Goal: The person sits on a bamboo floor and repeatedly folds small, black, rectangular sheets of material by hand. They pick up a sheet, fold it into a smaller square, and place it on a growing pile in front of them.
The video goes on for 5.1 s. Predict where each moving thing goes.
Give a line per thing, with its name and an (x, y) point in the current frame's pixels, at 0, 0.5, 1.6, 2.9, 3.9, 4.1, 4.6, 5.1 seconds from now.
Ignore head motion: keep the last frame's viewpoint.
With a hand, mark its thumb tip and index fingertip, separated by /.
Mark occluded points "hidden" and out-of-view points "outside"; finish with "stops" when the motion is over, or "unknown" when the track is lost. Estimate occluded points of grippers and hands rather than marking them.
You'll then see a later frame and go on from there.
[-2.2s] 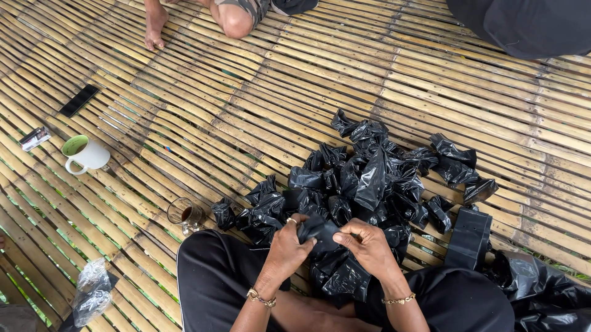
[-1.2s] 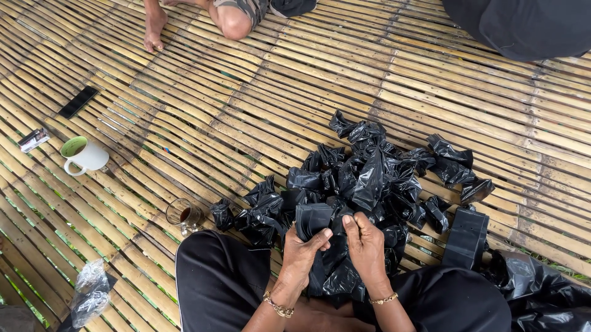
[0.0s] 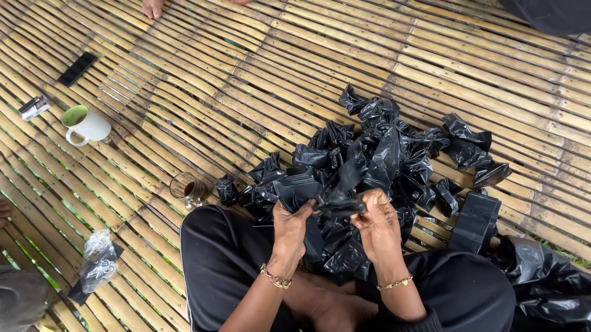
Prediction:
stack of flat black plastic bags: (298, 196) (320, 201) (354, 220) (311, 194) (314, 200) (320, 205) (310, 198) (310, 200)
small black plastic bag: (342, 203) (343, 208) (354, 198) (375, 192) stops
small black plastic bag: hidden hidden hidden (332, 215) (341, 207) (345, 211) (344, 208) (334, 219)
left hand: (312, 199)/(307, 188) (342, 210)/(334, 197) (348, 236)/(358, 217) (323, 198)/(295, 206) (316, 211)/(316, 194) (317, 218)/(323, 196) (333, 203)/(321, 196) (329, 203)/(316, 189)
right hand: (371, 195)/(366, 204) (342, 204)/(341, 214) (360, 207)/(362, 190) (325, 214)/(339, 219) (351, 204)/(362, 221) (349, 209)/(356, 221) (344, 206)/(359, 215) (327, 218)/(334, 218)

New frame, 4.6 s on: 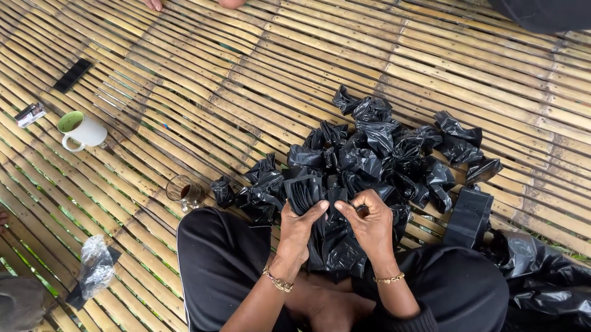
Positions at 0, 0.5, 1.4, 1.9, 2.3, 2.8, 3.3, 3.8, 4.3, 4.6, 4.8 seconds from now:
stack of flat black plastic bags: (304, 196) (304, 199) (308, 198) (295, 189) (357, 229) (297, 194) (299, 208) (314, 200) (287, 198) (300, 194) (295, 195)
small black plastic bag: (335, 205) (326, 215) (328, 205) (318, 212) (342, 199) (359, 190) (393, 166) stops
small black plastic bag: hidden hidden hidden hidden hidden hidden hidden (325, 210) (347, 202) (333, 195) (326, 200)
left hand: (327, 201)/(316, 195) (323, 202)/(310, 188) (334, 209)/(324, 196) (301, 200)/(296, 187) (371, 243)/(367, 232) (297, 206)/(294, 193) (276, 178)/(314, 198) (322, 207)/(304, 203) (298, 192)/(300, 195) (323, 200)/(317, 197) (320, 201)/(312, 187)
right hand: (338, 204)/(352, 212) (321, 216)/(328, 216) (338, 202)/(341, 208) (315, 225)/(322, 208) (360, 207)/(360, 191) (315, 230)/(320, 230) (346, 198)/(343, 186) (321, 205)/(321, 212) (349, 201)/(356, 203) (336, 205)/(335, 205) (331, 209)/(332, 208)

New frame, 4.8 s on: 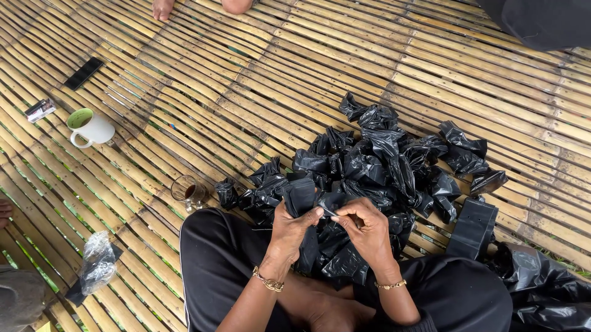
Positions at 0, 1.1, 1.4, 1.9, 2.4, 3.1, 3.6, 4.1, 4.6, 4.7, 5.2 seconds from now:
stack of flat black plastic bags: (299, 200) (314, 207) (307, 204) (314, 205) (350, 234) (339, 217) (296, 198) (308, 218) (310, 221) (313, 221) (321, 209)
small black plastic bag: (331, 206) (338, 217) (333, 217) (334, 214) (344, 214) (355, 223) (325, 207) (379, 198) (384, 194) stops
left hand: (324, 207)/(317, 193) (331, 213)/(328, 205) (329, 212)/(323, 198) (317, 213)/(313, 197) (349, 246)/(357, 226) (344, 226)/(340, 223) (295, 214)/(300, 193) (293, 187)/(322, 198) (283, 188)/(325, 210) (293, 189)/(321, 203) (330, 217)/(305, 210)
right hand: (335, 215)/(336, 214) (336, 209)/(332, 207) (333, 213)/(331, 211) (357, 201)/(343, 197) (347, 217)/(346, 205) (350, 218)/(346, 204) (319, 230)/(322, 221) (364, 222)/(362, 213) (349, 205)/(351, 196) (320, 221)/(322, 211) (326, 215)/(328, 222)

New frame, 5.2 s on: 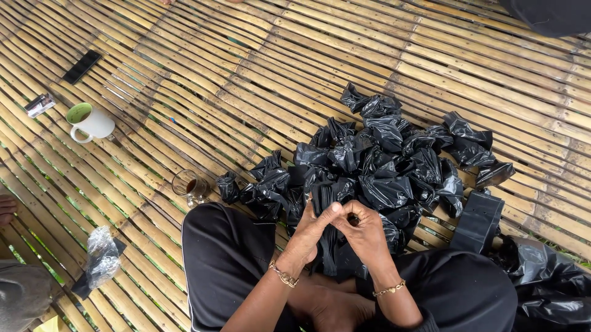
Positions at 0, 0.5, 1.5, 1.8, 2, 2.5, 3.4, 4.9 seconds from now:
stack of flat black plastic bags: (323, 203) (298, 195) (306, 196) (318, 202) (317, 202) (318, 203) (309, 197) (305, 198)
small black plastic bag: (334, 214) (358, 204) (339, 215) (342, 222) (341, 220) (341, 209) (335, 197) (348, 202)
left hand: (333, 211)/(308, 204) (301, 186)/(310, 186) (327, 206)/(316, 197) (337, 216)/(328, 204) (336, 213)/(331, 205) (334, 208)/(327, 202) (319, 206)/(314, 193) (325, 204)/(320, 205)
right hand: (329, 210)/(331, 217) (368, 205)/(367, 196) (344, 208)/(346, 211) (331, 219)/(340, 219) (331, 224)/(339, 218) (347, 206)/(348, 209) (346, 207)/(344, 200) (359, 208)/(365, 199)

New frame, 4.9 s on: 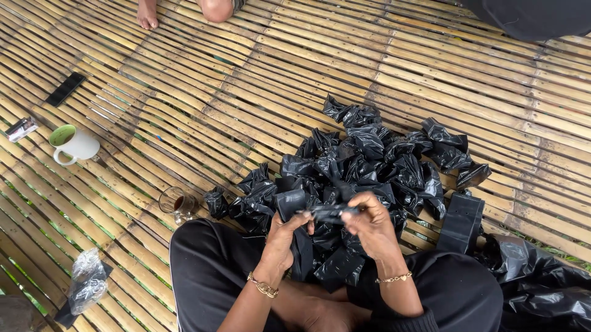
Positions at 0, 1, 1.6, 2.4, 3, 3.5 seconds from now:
stack of flat black plastic bags: (293, 208) (308, 208) (270, 208) (305, 209) (302, 211) (305, 216)
small black plastic bag: (332, 210) (376, 200) stops
small black plastic bag: hidden (318, 224) (344, 209) (331, 218) (330, 208) (329, 216)
left hand: (312, 213)/(308, 215) (304, 205)/(293, 199) (279, 195)/(284, 204) (326, 216)/(312, 205) (321, 216)/(314, 207) (301, 226)/(309, 203)
right hand: (345, 216)/(351, 207) (311, 225)/(315, 229) (352, 208)/(351, 205) (327, 213)/(338, 225) (332, 215)/(329, 220) (334, 217)/(338, 225)

